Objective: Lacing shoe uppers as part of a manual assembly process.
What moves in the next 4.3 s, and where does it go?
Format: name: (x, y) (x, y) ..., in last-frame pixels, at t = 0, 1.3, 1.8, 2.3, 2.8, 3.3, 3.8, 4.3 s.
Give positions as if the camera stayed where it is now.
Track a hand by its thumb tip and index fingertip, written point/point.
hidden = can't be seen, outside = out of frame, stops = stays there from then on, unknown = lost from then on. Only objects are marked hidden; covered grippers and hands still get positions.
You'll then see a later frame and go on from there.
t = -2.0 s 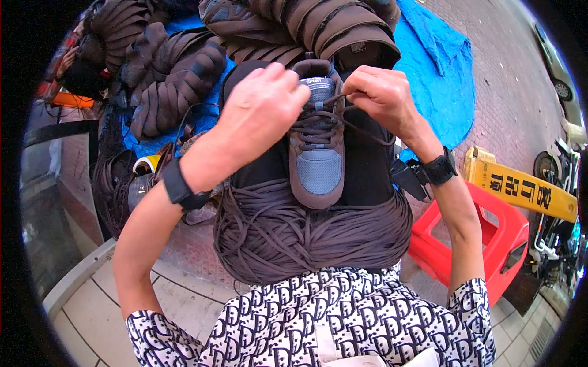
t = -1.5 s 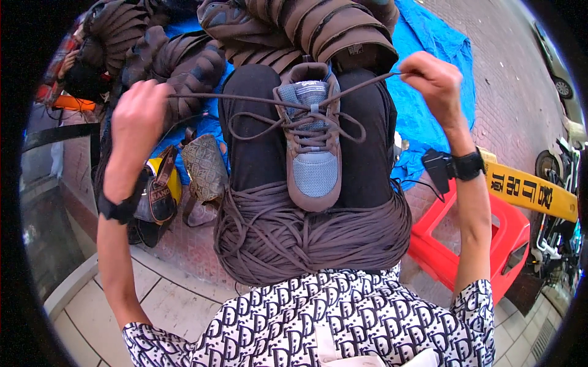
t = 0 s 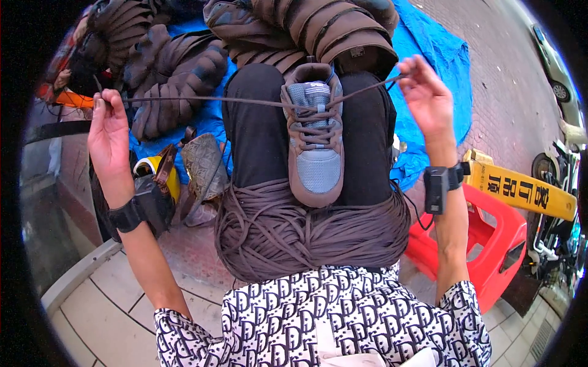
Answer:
dark brown shoelace: (314, 124) (315, 128) (316, 127) (307, 125) (304, 124) (299, 125) (304, 127) (306, 129)
left hand: (96, 108)/(101, 96) (282, 108)/(281, 104) (286, 112)/(290, 103) (272, 102)/(276, 96) (277, 106)/(273, 110) (285, 101)/(283, 96) (310, 91)/(307, 88) (319, 99)/(317, 99)
right hand: (426, 73)/(415, 59) (326, 107)/(321, 98) (366, 104)/(360, 96) (342, 101)/(340, 91) (339, 104)/(339, 95) (330, 101)/(332, 95) (336, 100)/(334, 99) (338, 104)/(335, 98)

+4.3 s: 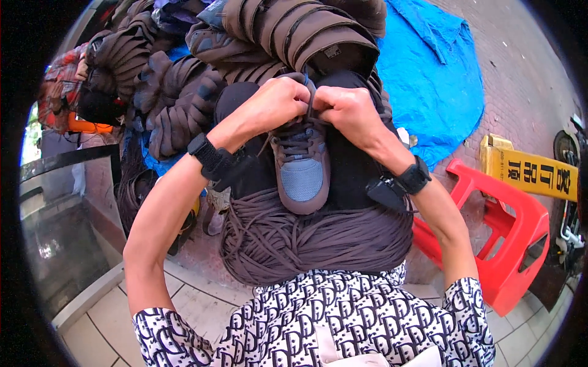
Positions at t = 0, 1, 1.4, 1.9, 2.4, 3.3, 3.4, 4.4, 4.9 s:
dark brown shoelace: (296, 139) (289, 138) (291, 136) (264, 141) (287, 129) (292, 133) stops
left hand: (304, 108)/(304, 108) (276, 93)/(280, 88) (269, 107)/(270, 91) (233, 14)/(269, 1) (232, 55)/(256, 55) (274, 81)/(288, 92) (271, 80)/(284, 89) (282, 98)/(281, 94) (267, 91)/(271, 99)
right hand: (323, 110)/(319, 105) (280, 115)/(276, 110) (280, 108)/(280, 106) (270, 19)/(273, 15) (309, 10)/(315, 17) (290, 94)/(277, 78) (291, 91)/(279, 77) (297, 82)/(295, 75) (282, 97)/(278, 93)

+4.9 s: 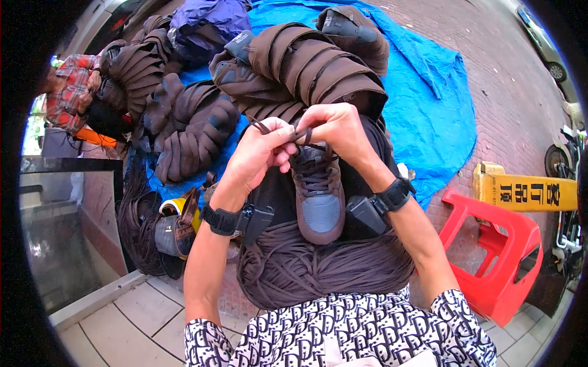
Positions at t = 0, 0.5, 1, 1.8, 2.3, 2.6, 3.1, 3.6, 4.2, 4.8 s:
brown and blue shoe upper: (318, 185) (318, 185) (318, 185) (318, 185) (319, 172) (319, 163) (319, 157) (352, 101) (356, 113) (319, 81)
dark brown shoelace: (313, 169) (315, 172) (313, 178) (316, 178) (316, 155) stops
stack of nested brown shoe uppers: (311, 62) (311, 62) (311, 62) (311, 62) (311, 62) (311, 62) (307, 52) (294, 51) (286, 59) (282, 54)
left hand: (293, 128)/(294, 135) (285, 124)/(297, 129) (280, 118)/(301, 122) (323, 107)/(327, 115) (307, 228)/(326, 190) (313, 209)/(330, 179) (348, 94)/(358, 71) (284, 73)/(309, 56) (279, 79)/(303, 58) (329, 130)/(329, 114)
right hand: (304, 134)/(301, 130) (301, 134)/(293, 126) (295, 130)/(295, 122) (347, 106)/(316, 65) (367, 130)/(358, 108) (345, 207)/(338, 146) (332, 192)/(338, 189) (399, 77)/(388, 80) (305, 134)/(302, 123) (337, 80)/(332, 80)

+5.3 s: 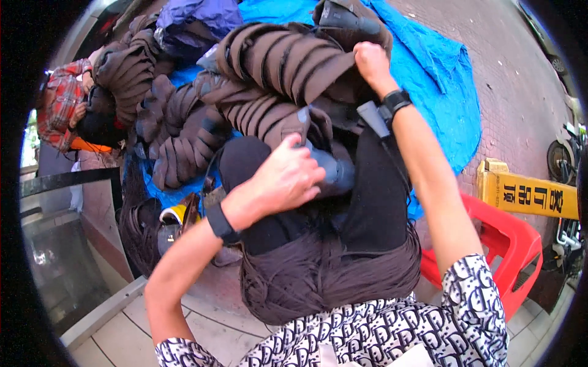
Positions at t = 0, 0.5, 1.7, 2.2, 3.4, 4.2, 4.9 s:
brown and blue shoe upper: (342, 81) (393, 126) stops
stack of nested brown shoe uppers: (285, 60) (353, 78) stops
brown and blue shoe upper: (326, 165) (307, 153) (312, 103) (336, 84) (295, 211) (305, 212) (323, 198)
brown and blue shoe upper: hidden hidden (315, 145) (293, 195) (348, 211) (354, 225) (339, 252)
left hand: (314, 189)/(310, 176) (278, 147)/(282, 131) (319, 146)/(296, 116) (287, 135)/(283, 108) (250, 193)/(259, 173) (280, 203)/(258, 176) (307, 174)/(296, 137)
right hand: (356, 51)/(355, 54) (327, 161)/(314, 129) (330, 85)/(337, 86) (371, 37)/(364, 29) (284, 253)/(288, 249) (316, 168)/(313, 157) (351, 195)/(348, 178)

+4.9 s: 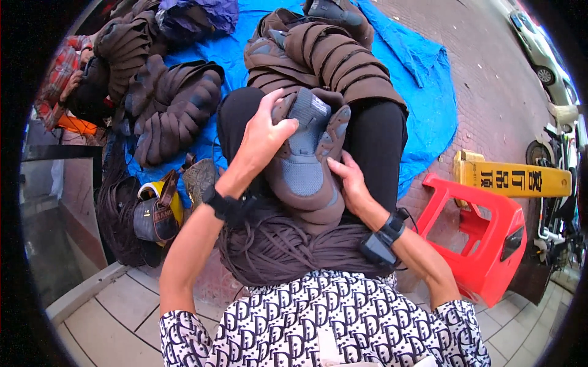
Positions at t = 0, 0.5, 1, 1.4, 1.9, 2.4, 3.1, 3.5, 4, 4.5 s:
brown and blue shoe upper: (305, 154) (314, 148) (308, 151) (313, 157) (302, 147) (305, 140) stops
dark brown shoelace: hidden hidden hidden hidden (346, 213) (395, 166) (360, 117) (325, 159) (322, 171) (308, 152)
left hand: (291, 127)/(283, 97) (286, 136)/(275, 99) (287, 134)/(276, 97) (296, 138)/(280, 101) (284, 128)/(275, 98) (346, 228)/(345, 230) (234, 111)/(236, 113) (313, 158)/(315, 167) (314, 171)/(310, 185) (294, 180)/(302, 161)
right hand: (331, 158)/(327, 146) (339, 155)/(338, 143) (343, 144)/(349, 124) (302, 109)/(306, 111) (354, 213)/(351, 204) (464, 112)/(463, 109) (474, 146)/(474, 148) (338, 170)/(320, 145) (334, 177)/(325, 143) (318, 151)/(320, 148)

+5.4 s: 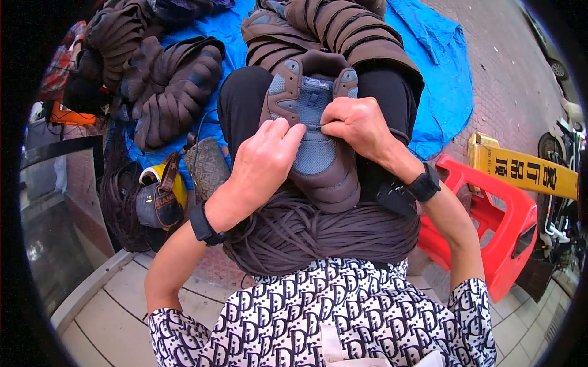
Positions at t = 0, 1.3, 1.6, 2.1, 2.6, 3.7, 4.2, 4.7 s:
brown and blue shoe upper: (311, 127) (312, 125) (313, 125) (312, 126) (311, 128) (345, 124) stops
dark brown shoelace: (313, 128) (312, 130) (312, 130) (312, 130) (308, 130) (326, 122) (332, 116) (374, 138)
left hand: (290, 145)/(301, 127) (303, 131)/(303, 124) (300, 130)/(299, 124) (291, 133)/(288, 128) (295, 133)/(292, 132) (99, 72)/(128, 54) unknown
right hand: (325, 127)/(328, 124) (319, 134)/(320, 130) (324, 127)/(326, 125) (319, 122)/(317, 123) (316, 129)/(311, 113) (378, 136)/(381, 126) (513, 72)/(509, 53) unknown

